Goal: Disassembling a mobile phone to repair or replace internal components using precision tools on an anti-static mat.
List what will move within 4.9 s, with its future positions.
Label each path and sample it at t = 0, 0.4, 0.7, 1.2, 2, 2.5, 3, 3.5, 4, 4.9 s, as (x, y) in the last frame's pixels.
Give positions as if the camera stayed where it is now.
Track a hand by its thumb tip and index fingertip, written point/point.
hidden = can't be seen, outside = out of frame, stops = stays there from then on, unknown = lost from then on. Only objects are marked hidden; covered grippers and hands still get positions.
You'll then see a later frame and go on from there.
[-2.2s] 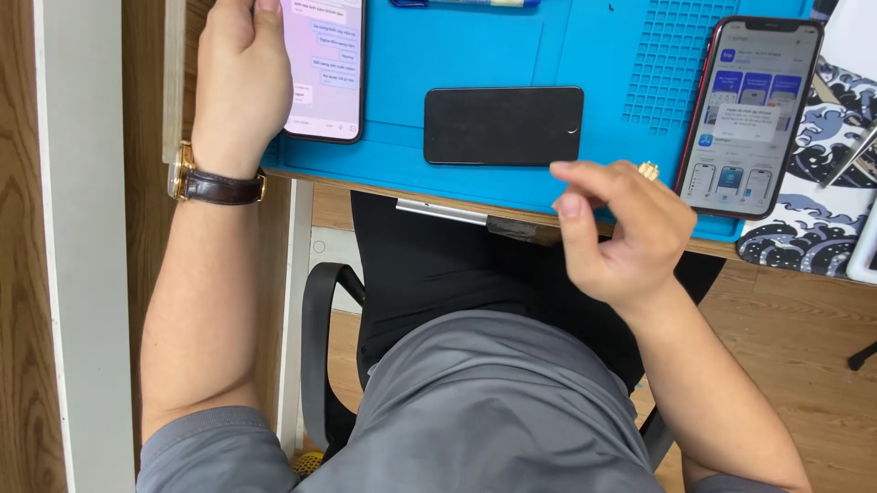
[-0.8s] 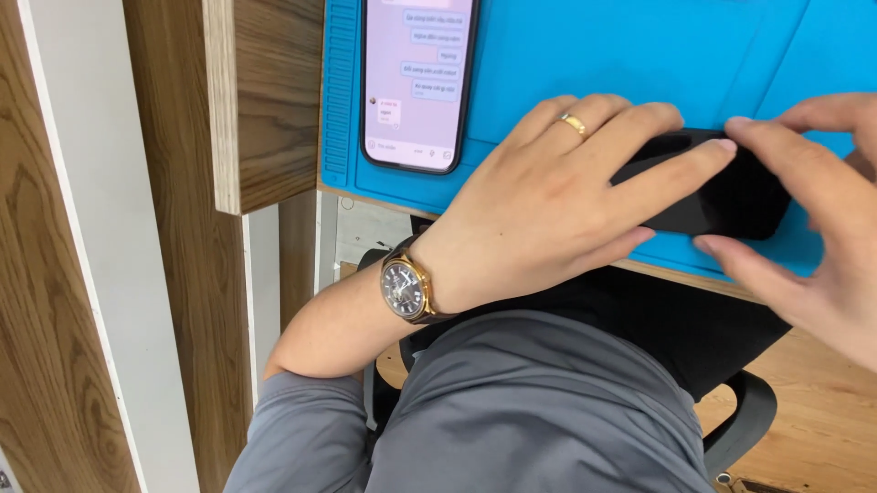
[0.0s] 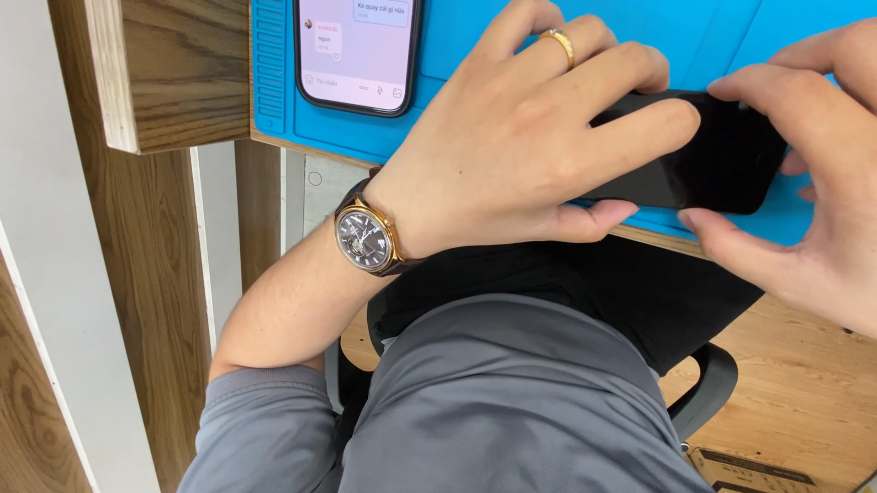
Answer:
black smartphone under repair: (665, 151) (667, 147) (665, 136) (670, 140) (655, 153) (675, 150) (683, 145) (698, 132) (672, 121) (679, 126)
left hand: (621, 188)/(652, 122) (661, 184)/(641, 128) (668, 164)/(651, 121) (642, 116)/(710, 132) (623, 176)/(679, 130) (662, 190)/(681, 112) (627, 169)/(689, 78) (642, 208)/(718, 37) (609, 169)/(701, 68) (664, 189)/(709, 26)
right hand: (700, 227)/(716, 85) (701, 226)/(711, 94) (704, 192)/(725, 74) (693, 192)/(728, 81) (682, 213)/(723, 94) (706, 218)/(719, 92) (842, 132)/(744, 85) outside/(813, 30) (744, 167)/(726, 61) (682, 201)/(812, 33)

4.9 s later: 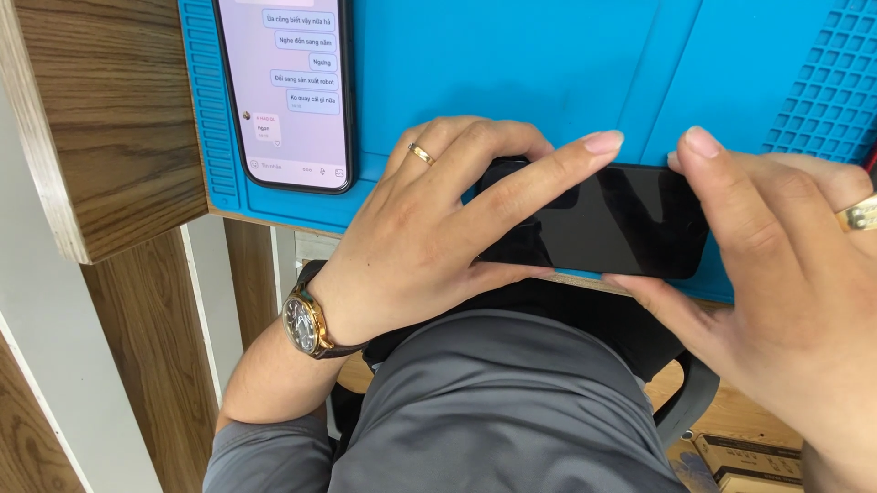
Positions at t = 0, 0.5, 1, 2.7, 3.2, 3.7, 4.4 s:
black smartphone under repair: (589, 216) (594, 207) (591, 212) (616, 215) (592, 203) (593, 198) (609, 185)
left hand: (585, 269)/(590, 149) (545, 255)/(586, 142) (574, 259)/(579, 137) (583, 270)/(598, 115) (577, 274)/(579, 117) (561, 267)/(582, 124) (583, 259)/(603, 107)
right hand: (610, 269)/(695, 137) (624, 247)/(687, 117) (621, 268)/(680, 118) unknown

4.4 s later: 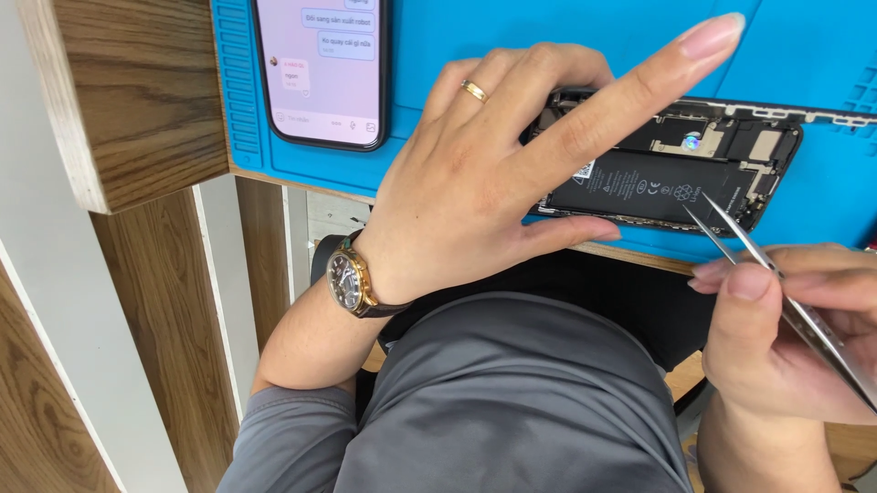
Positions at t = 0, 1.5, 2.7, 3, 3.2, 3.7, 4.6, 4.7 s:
black smartphone under repair: (660, 162) (667, 160) (665, 167) (681, 164) (676, 161) stops
metal tweezers: (788, 304) (757, 281) (753, 398) (796, 336) (755, 297) (732, 282) (717, 277) (715, 277)
small holographic sticker: (691, 140) (691, 140) (679, 268) (726, 189) (711, 150) hidden hidden hidden
left hand: (619, 244)/(672, 66) (617, 239)/(660, 43) (619, 250)/(660, 57) (633, 232)/(658, 47) (638, 236)/(662, 47) (629, 240)/(674, 39) stops
right hand: (753, 257)/(796, 275) (703, 217)/(740, 221) (696, 359)/(726, 340) (733, 280)/(763, 284) (695, 230)/(731, 234) (686, 206)/(700, 219) (692, 216)/(682, 228) (695, 215)/(678, 224)

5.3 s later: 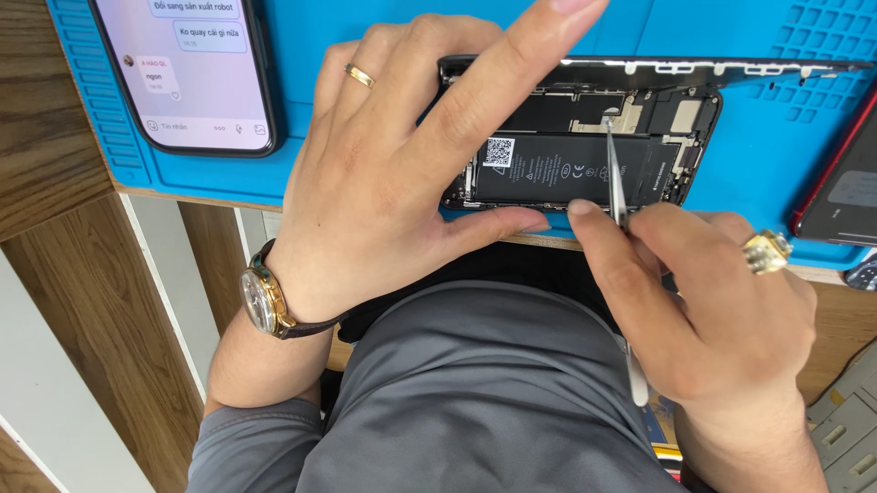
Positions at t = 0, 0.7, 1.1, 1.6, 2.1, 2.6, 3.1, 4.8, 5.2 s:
black smartphone under repair: (580, 145) (577, 145) (576, 145) (579, 147) (582, 151) (590, 154) (598, 162) (599, 160) (568, 188)
metal tweezers: (625, 263) (705, 281) (677, 270) (637, 269) (656, 287) (653, 365) (652, 333) hidden hidden
small holographic sticker: hidden hidden hidden hidden hidden (587, 277) (627, 250) (621, 256) (621, 256)
left hand: (555, 233)/(557, 20) (564, 230)/(546, 19) (561, 227)/(549, 21) (560, 228)/(551, 24) (567, 232)/(553, 29) (570, 227)/(547, 46) (579, 229)/(539, 37) (567, 248)/(573, 32) (547, 257)/(559, 71)
right hand: (651, 202)/(589, 201) (647, 230)/(637, 196) (623, 218)/(606, 202) (655, 218)/(588, 207) (630, 243)/(606, 234) (620, 348)/(628, 338) (667, 333)/(665, 310) unknown

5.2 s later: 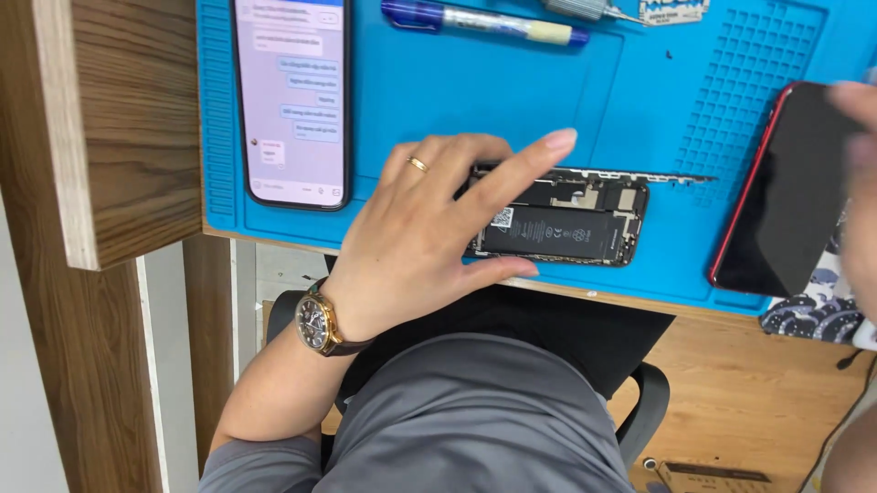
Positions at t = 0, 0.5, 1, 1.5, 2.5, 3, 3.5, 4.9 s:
black smartphone under repair: (555, 215) (530, 215) (544, 207) (600, 215) (627, 199) (630, 190) (629, 190) (640, 205)
gray precision screwdriver: (575, 7) (541, 6) (713, 168) outside outside outside outside outside
left hand: (541, 270)/(551, 146) (523, 272)/(528, 152) (525, 258)/(550, 145) (570, 265)/(573, 140) (581, 245)/(596, 138) (581, 230)/(596, 132) (582, 226)/(594, 132) (595, 241)/(603, 127)

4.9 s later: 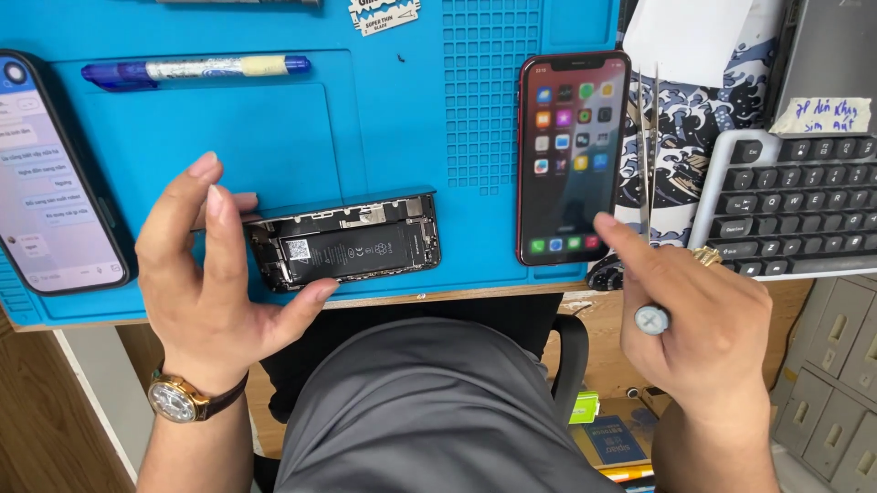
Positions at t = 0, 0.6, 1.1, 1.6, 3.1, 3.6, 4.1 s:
black smartphone under repair: (345, 244) (346, 242) (303, 250) (254, 246) (240, 268) (249, 265) (273, 258)
gray precision screwdriver: (652, 318) (665, 357) (437, 295) (356, 263) (312, 276) (475, 168) (452, 178)
left hand: (330, 282)/(230, 197) (328, 283)/(257, 209) (318, 287)/(247, 204) (289, 304)/(231, 200) (224, 252)/(205, 211) (232, 257)/(213, 214) (249, 253)/(225, 203)
right hand: (653, 258)/(605, 226) (653, 342)/(605, 279) (396, 289)/(407, 259) (318, 259)/(339, 234) (314, 280)/(306, 249) (468, 180)/(442, 111) (460, 184)/(422, 113)

